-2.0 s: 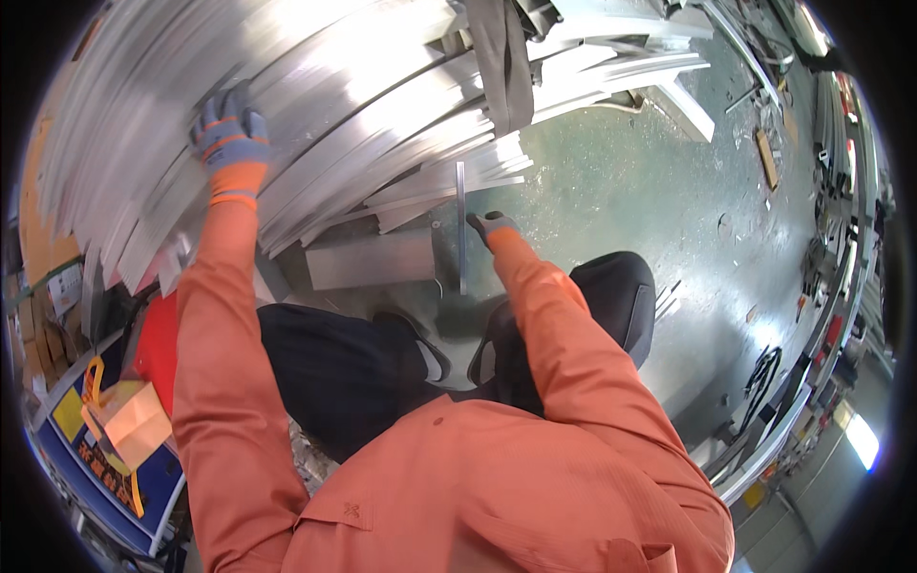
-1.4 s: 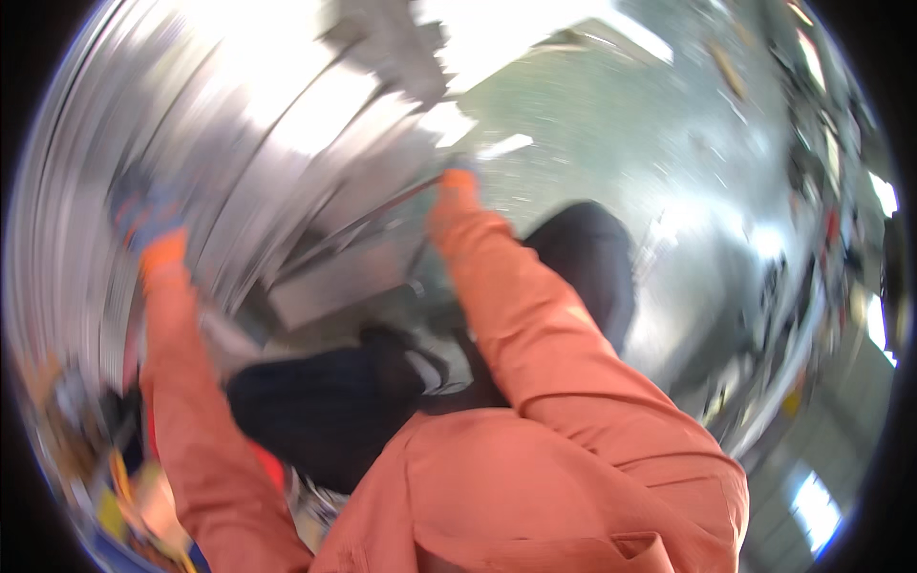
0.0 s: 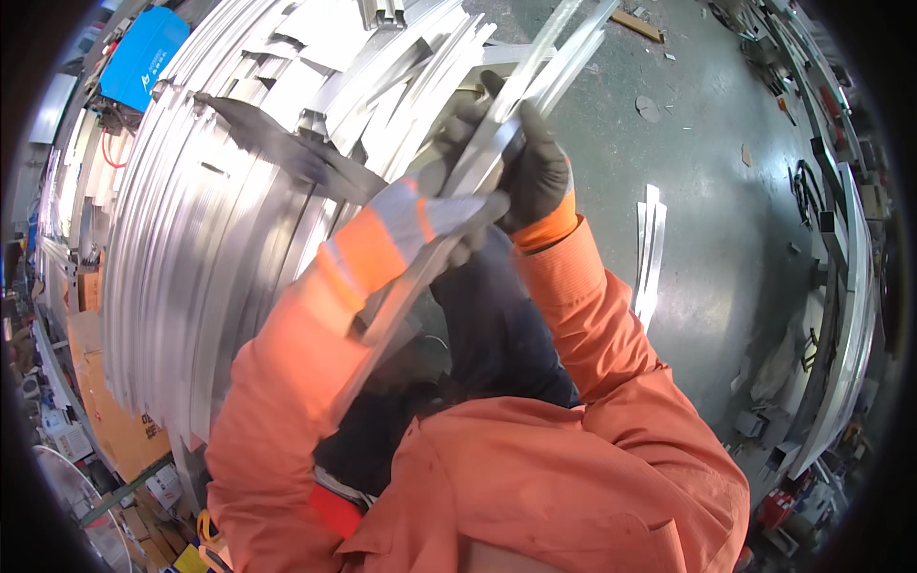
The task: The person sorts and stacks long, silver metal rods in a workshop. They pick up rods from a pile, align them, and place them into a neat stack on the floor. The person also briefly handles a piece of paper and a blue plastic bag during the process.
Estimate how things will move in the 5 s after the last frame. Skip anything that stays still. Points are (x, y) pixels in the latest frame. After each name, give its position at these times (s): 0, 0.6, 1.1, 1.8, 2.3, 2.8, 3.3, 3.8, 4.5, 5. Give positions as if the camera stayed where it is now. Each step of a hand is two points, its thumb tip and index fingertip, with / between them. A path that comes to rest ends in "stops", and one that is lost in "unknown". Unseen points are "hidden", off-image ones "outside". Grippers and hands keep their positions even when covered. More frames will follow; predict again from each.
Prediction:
short thin aluminium strips: (480, 165) (591, 278) hidden hidden hidden hidden hidden hidden hidden hidden
bundle of wide ribbed aluminium profiles: hidden hidden hidden (150, 265) (154, 244) (145, 247) (150, 244) (168, 233) (157, 246) (193, 268)
left hand: (472, 196)/(484, 190) (245, 396)/(246, 386) (275, 417)/(270, 427) (143, 306)/(93, 281) (138, 313)/(97, 278) (136, 311)/(90, 273) (135, 315)/(97, 275) (144, 292)/(102, 256) (143, 329)/(94, 292) (172, 361)/(129, 312)
right hand: (542, 106)/(488, 82) (586, 314)/(588, 307) (610, 297)/(612, 292) (588, 193)/(597, 171) (613, 196)/(625, 177) (620, 194)/(631, 178) (437, 141)/(432, 120) (212, 153)/(215, 146) (219, 127)/(210, 138) (251, 271)/(233, 256)

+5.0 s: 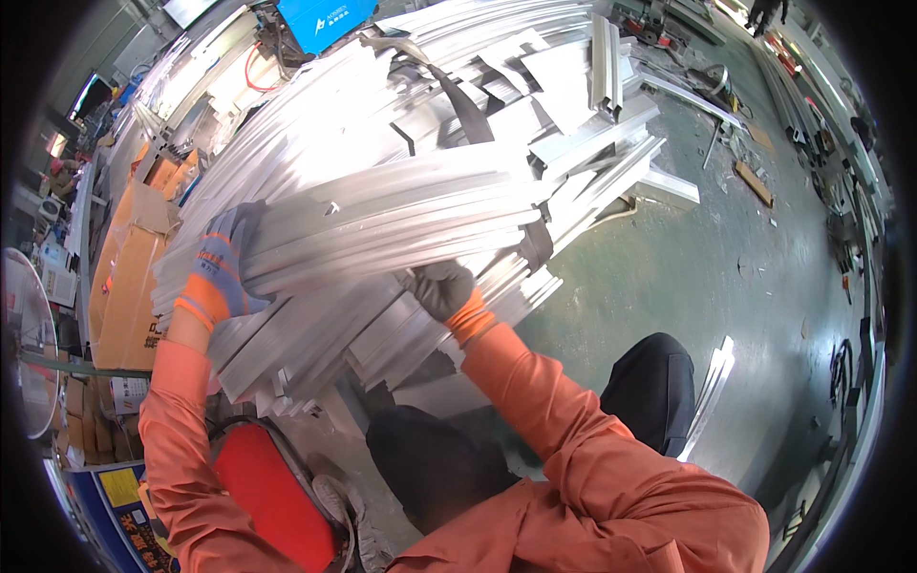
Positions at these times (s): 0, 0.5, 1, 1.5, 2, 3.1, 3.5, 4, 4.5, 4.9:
bundle of wide ribbed aluminium profiles: (365, 222) (386, 231) (603, 261) (633, 337) (588, 356) (610, 367) (609, 369) (607, 367) (602, 384) (614, 390)
left hand: (272, 297)/(250, 214) (283, 290)/(288, 199) (565, 317)/(553, 222) (641, 350)/(614, 303) (597, 384)/(570, 340) (597, 401)/(584, 365) (593, 400)/(580, 367) (591, 399)/(578, 364) (562, 387)/(559, 378) (575, 391)/(558, 374)
right hand: (428, 264)/(411, 239) (384, 281)/(375, 277) (638, 277)/(623, 258) (651, 327)/(642, 315) (613, 353)/(606, 346) (624, 372)/(632, 369) (623, 372)/(626, 368) (617, 374)/(617, 368) (618, 384)/(592, 380) (635, 402)/(626, 402)

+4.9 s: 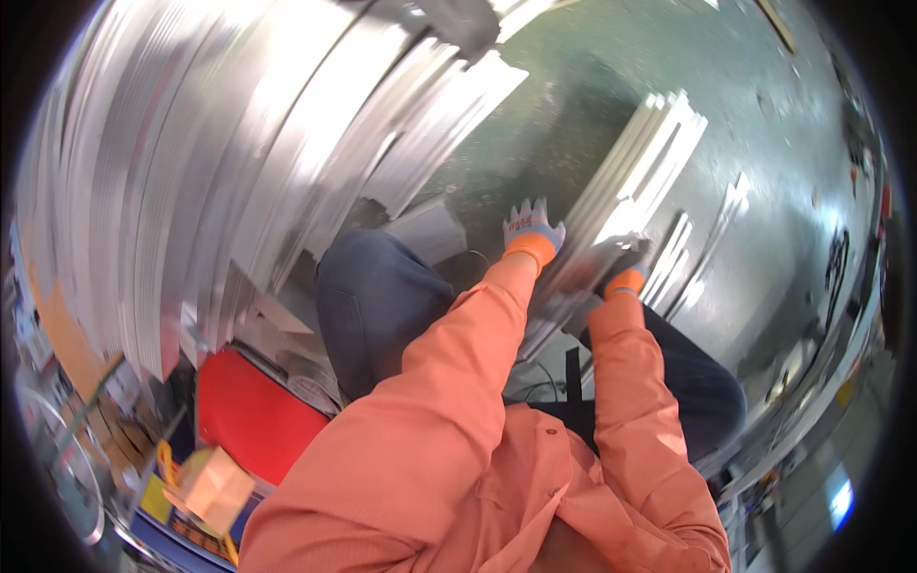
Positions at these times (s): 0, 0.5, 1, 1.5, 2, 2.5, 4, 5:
short ribbed aluminium profile: (444, 132) (457, 117) (654, 175) (651, 189) (665, 182) hidden (667, 179) (667, 179)
long thin aluminium strips: hidden hidden hidden hidden hidden hidden (127, 41) (107, 48)
left hand: (559, 224)/(534, 197) (440, 160)/(416, 124) (639, 212)/(620, 161) (533, 276)/(528, 212) (248, 84)/(203, 54) (182, 24)/(130, 27) (96, 121)/(84, 109) (87, 142)/(74, 116)
right hand: (639, 240)/(625, 235) (605, 176)/(622, 159) (663, 196)/(664, 182) (664, 204)/(672, 196) (707, 145)/(721, 143) (685, 11)/outside (752, 203)/(747, 179) (754, 215)/(747, 190)

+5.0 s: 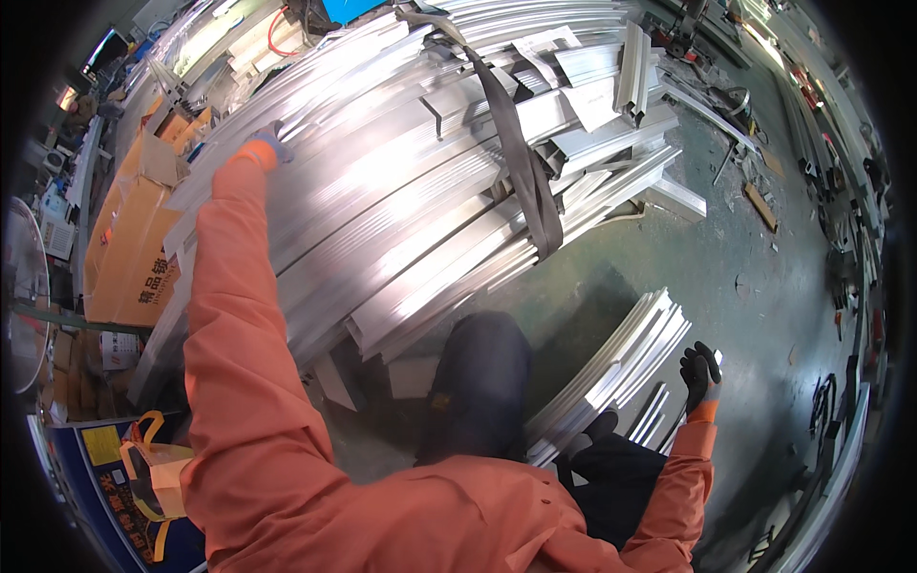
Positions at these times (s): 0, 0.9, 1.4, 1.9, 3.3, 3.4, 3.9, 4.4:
long thin aluminium strips: (337, 107) (324, 160) (430, 201) (648, 252) (685, 409) stops
long narrow aluminium rail: hidden hidden hidden hidden hidden hidden (327, 99) (391, 104)
left hand: (288, 156)/(282, 125) (266, 215)/(256, 181) (381, 245)/(377, 239) (706, 250)/(688, 254) (479, 252)/(480, 247) (460, 250)/(463, 250) (291, 154)/(265, 119) (366, 87)/(353, 64)
right hand: (701, 357)/(699, 345) (696, 336)/(691, 321) (576, 315)/(567, 295) (601, 292)/(613, 285) (623, 453)/(642, 449) (628, 454)/(648, 450) (679, 458)/(696, 455) (754, 393)/(756, 375)

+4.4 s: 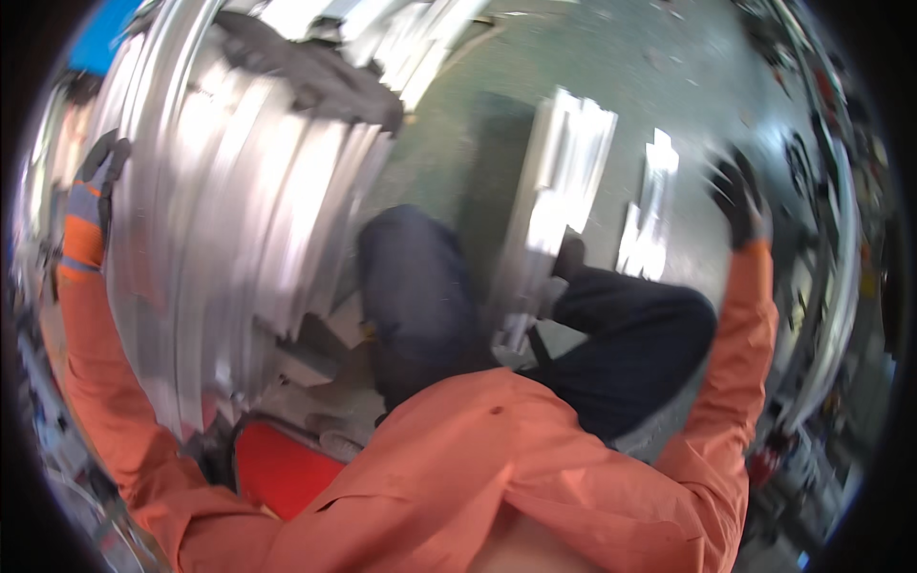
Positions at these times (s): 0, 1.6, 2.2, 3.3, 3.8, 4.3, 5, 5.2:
long narrow aluminium rail: (143, 129) hidden (672, 222) stops
wide aluminium channel: hidden hidden (122, 221) (581, 169) (487, 187) (512, 219) (519, 209) (519, 209)
rectangular aluminium tube: hidden hidden (160, 228) hidden hidden hidden (159, 245) (157, 260)
left hand: (116, 140)/(105, 129) (273, 282)/(270, 267) (118, 262)/(104, 258) (607, 132)/(576, 84) (477, 195)/(464, 192) (490, 235)/(485, 233) (190, 222)/(145, 221) (176, 298)/(134, 292)
right hand: (740, 177)/(734, 154) (611, 185)/(617, 183) (685, 139)/(695, 137) (642, 85)/(632, 81) (619, 130)/(638, 111) (732, 153)/(727, 129) (685, 125)/(676, 105) (684, 134)/(677, 114)

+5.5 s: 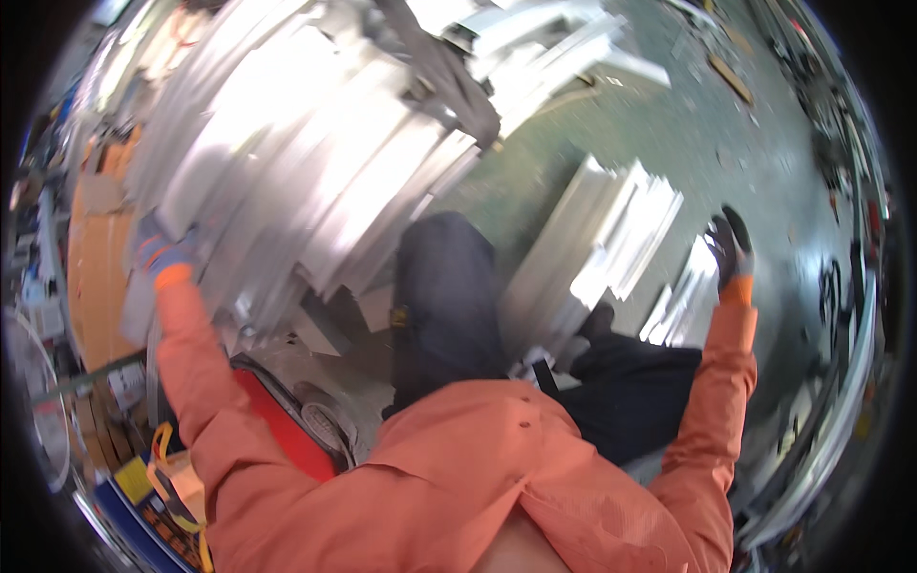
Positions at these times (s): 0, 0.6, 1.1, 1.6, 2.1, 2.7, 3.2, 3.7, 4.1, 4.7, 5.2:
rectangular aluminium tube: (215, 143) (507, 129) (553, 183) stops
grey lifting strap: (441, 69) (441, 69) (441, 69) (441, 69) (441, 69) (414, 52) (474, 72) stops
left hand: (183, 226)/(150, 208) (501, 153)/(476, 105) (553, 205)/(537, 169) (574, 219)/(557, 187) (401, 46)/(378, 34) (387, 46)/(381, 45) (410, 153)/(407, 146) (430, 195)/(420, 182) (530, 121)/(520, 91) (556, 64)/(539, 53) (531, 57)/(532, 52)
right hand: (729, 228)/(728, 210) (734, 213)/(724, 189) (746, 231)/(735, 212) (726, 213)/(714, 194) (700, 220)/(693, 201) (723, 237)/(715, 219) (708, 192)/(697, 175) (712, 199)/(698, 185) (710, 201)/(695, 182) (727, 284)/(722, 263) (745, 282)/(740, 257)

